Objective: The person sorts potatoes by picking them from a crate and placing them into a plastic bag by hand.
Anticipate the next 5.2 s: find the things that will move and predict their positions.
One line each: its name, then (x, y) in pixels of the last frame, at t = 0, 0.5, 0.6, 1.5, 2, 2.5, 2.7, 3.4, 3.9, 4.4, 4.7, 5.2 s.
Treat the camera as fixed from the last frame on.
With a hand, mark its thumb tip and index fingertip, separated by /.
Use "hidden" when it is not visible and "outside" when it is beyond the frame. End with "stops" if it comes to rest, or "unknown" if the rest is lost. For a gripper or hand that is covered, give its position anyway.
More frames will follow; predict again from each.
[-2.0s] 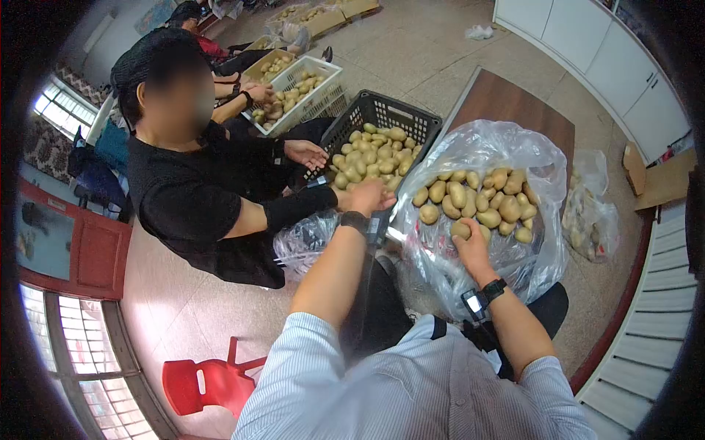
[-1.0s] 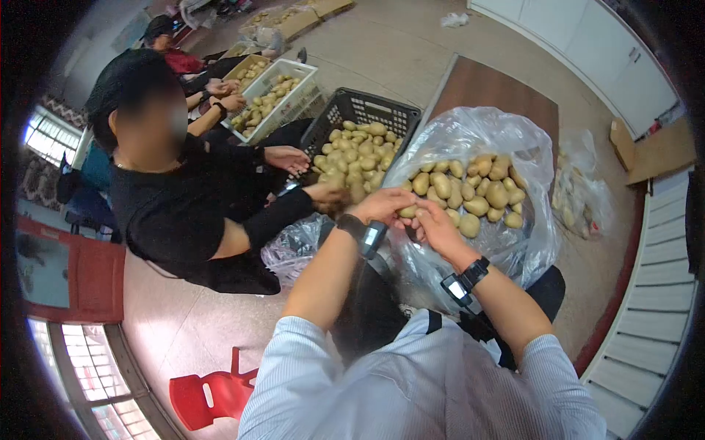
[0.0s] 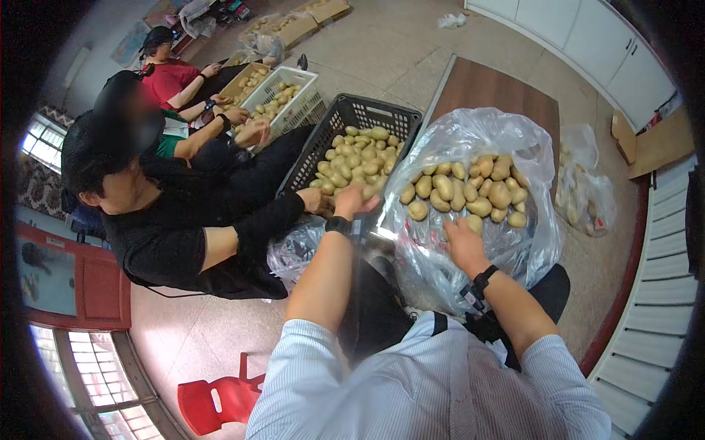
yellow potato: (448, 229) (449, 237) (449, 238) (438, 229) (432, 220) (421, 209) (406, 194) (357, 189) (342, 194) hidden hidden hidden
oval yellow potato: (474, 223) (474, 223) (474, 223) (474, 223) (474, 223) (474, 223) (472, 225) (464, 232) (466, 232) (468, 228) (469, 231) (433, 215)
left hand: (377, 194)/(366, 190) (364, 197)/(349, 200) (361, 198)/(347, 201) (400, 193)/(399, 194) (433, 219)/(434, 213) (420, 202)/(422, 202) (400, 186)/(402, 188) (355, 184)/(359, 185) (362, 197)/(344, 197) (358, 184)/(360, 186) (375, 191)/(374, 188) (405, 192)/(405, 194)
right hand: (451, 239)/(450, 228) (452, 247)/(451, 229) (450, 248)/(451, 230) (437, 222)/(435, 232) (440, 201)/(429, 224) (440, 226)/(446, 230) (461, 231)/(465, 220) (470, 240)/(470, 223) (470, 243)/(471, 226) (471, 239)/(474, 222) (468, 240)/(472, 223) (431, 223)/(435, 214)

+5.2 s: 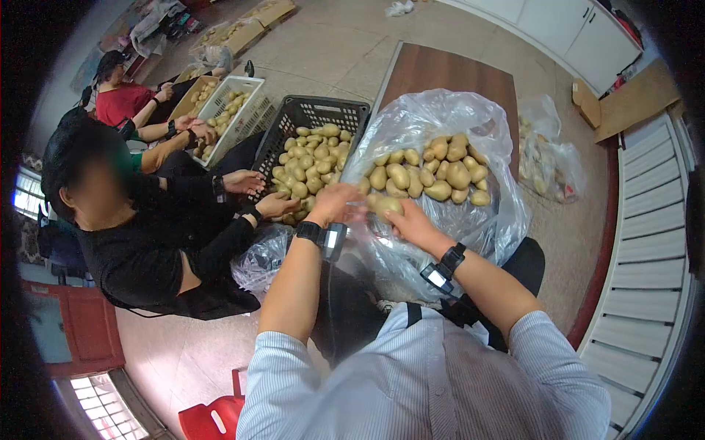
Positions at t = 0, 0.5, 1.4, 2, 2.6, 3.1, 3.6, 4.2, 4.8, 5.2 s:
oval yellow potato: (388, 207) (370, 213) (319, 192) (306, 196) hidden hidden hidden hidden hidden hidden
plump yellow potato: (438, 190) (438, 190) (433, 193) (430, 213) (418, 214) (376, 211) (374, 204) (331, 187) (310, 188) hidden
left hand: (356, 187)/(358, 189) (373, 196)/(374, 199) (317, 190)/(315, 189) (312, 202)/(299, 200) (323, 186)/(325, 187) (374, 228)/(376, 196) (373, 193)/(376, 195) (321, 178)/(328, 180) (311, 199)/(300, 196) (317, 200)/(305, 203)
right hand: (387, 215)/(391, 205) (380, 209)/(380, 208) (435, 202)/(440, 187) (433, 224)/(437, 206) (414, 226)/(421, 211) (376, 205)/(374, 213) (383, 200)/(392, 200) (424, 214)/(425, 194) (437, 215)/(436, 209) (437, 222)/(434, 214)

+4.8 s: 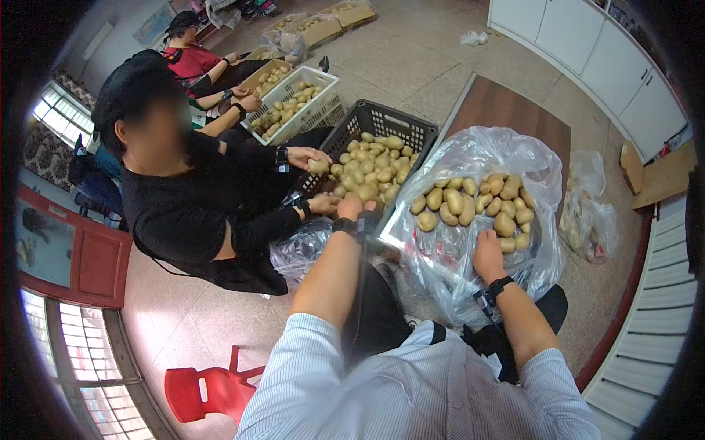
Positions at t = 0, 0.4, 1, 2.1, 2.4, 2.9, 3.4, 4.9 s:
small yellow potato: hidden hidden (451, 232) (401, 202) (383, 194) hidden hidden hidden
large round potato: (503, 224) (503, 224) (503, 224) (503, 224) (505, 222) (487, 228) (473, 245) (419, 208)
left hand: (368, 203)/(358, 198) (372, 206)/(360, 206) (401, 209)/(400, 201) (406, 186)/(407, 202) (377, 179)/(387, 195) (363, 193)/(361, 191) (372, 200)/(358, 203) (416, 190)/(422, 195)
right hand: (481, 246)/(481, 241) (479, 253)/(478, 244) (447, 239)/(449, 227) (459, 237)/(464, 223) (497, 234)/(508, 217) (488, 234)/(488, 224) (473, 255)/(474, 237) (457, 230)/(460, 231)

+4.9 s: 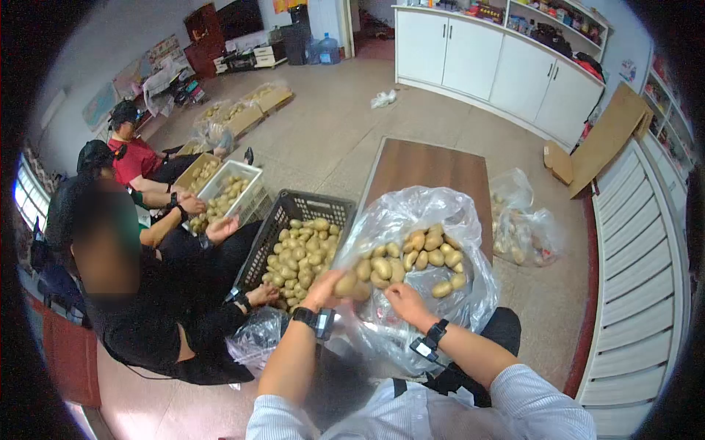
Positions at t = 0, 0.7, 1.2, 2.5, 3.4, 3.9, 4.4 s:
large round potato: (346, 284) (304, 286) hidden hidden hidden hidden hidden
oblong yellow potato: (442, 289) hidden hidden hidden (411, 290) (410, 293) (376, 292)
left hand: (340, 268)/(348, 271) (301, 275)/(304, 279) (298, 273)/(303, 281) (309, 271)/(310, 274) (327, 271)/(326, 272) (353, 275)/(348, 270) (383, 296)/(376, 286)
right hand: (387, 293)/(392, 292) (435, 286)/(455, 267) (431, 292)/(452, 277) (425, 303)/(430, 279) (415, 299)/(417, 283) (409, 290)/(417, 275) (383, 282)/(376, 286)

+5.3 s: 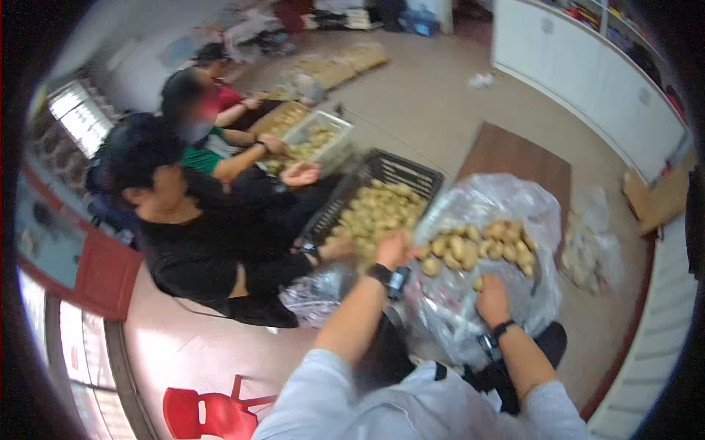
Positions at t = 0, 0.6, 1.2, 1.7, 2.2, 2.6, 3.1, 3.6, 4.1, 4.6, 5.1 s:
oblong yellow potato: (478, 283) (474, 291) (473, 289) (449, 276) (428, 252) (396, 240) (392, 240) hidden hidden hidden hidden
tan oval potato: (452, 260) (452, 260) (452, 260) (452, 260) hidden hidden hidden hidden hidden (460, 293) (462, 282)
smooth yellow potato: (457, 247) (457, 247) (457, 247) (457, 247) (457, 247) (456, 254) (455, 262) (460, 276) (467, 279) stops
left hand: (408, 246)/(400, 238) (379, 246)/(374, 246) (370, 251)/(362, 250) (422, 244)/(422, 248) (426, 241)/(429, 245) (398, 238)/(395, 229) (386, 233)/(389, 232) (381, 244)/(374, 245) (385, 252)/(382, 247) (399, 238)/(402, 242) (433, 254)/(432, 257)
right hand: (482, 294)/(484, 277) (476, 299)/(480, 283) (469, 292)/(477, 285) (450, 274)/(446, 278) (446, 254)/(450, 253) (456, 259)/(455, 240) (454, 278)/(452, 267) (460, 299)/(458, 283) (463, 299)/(458, 289) (460, 299)/(460, 288) (456, 291)/(467, 277)

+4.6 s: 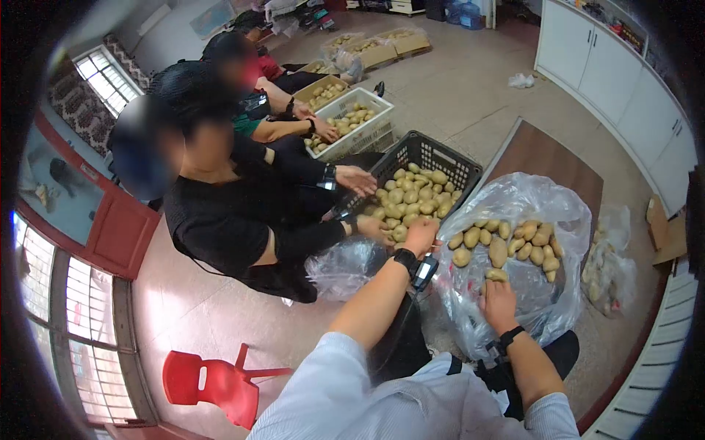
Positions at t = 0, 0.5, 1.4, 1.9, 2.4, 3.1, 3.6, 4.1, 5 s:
tan oval potato: (485, 288) (489, 278) (455, 239) (420, 225) hidden hidden hidden hidden hidden
smooth yellow potato: (497, 275) (494, 278) (490, 283) (487, 286) (488, 288) (476, 274) (463, 264) (457, 243) (426, 225)
left hand: (436, 223)/(439, 228) (469, 244)/(466, 247) (458, 242)/(457, 233) (431, 237)/(420, 226) (414, 230)/(405, 227) (444, 229)/(444, 233) (464, 247)/(460, 252) (455, 238)/(453, 239) (424, 235)/(419, 226)
right hand: (487, 294)/(489, 283) (484, 285)/(496, 272) (491, 290)/(491, 276) (492, 297)/(489, 281) (491, 299)/(491, 282) (481, 272)/(477, 285) (475, 256)/(466, 264) (478, 262)/(483, 250) (501, 273)/(498, 257)

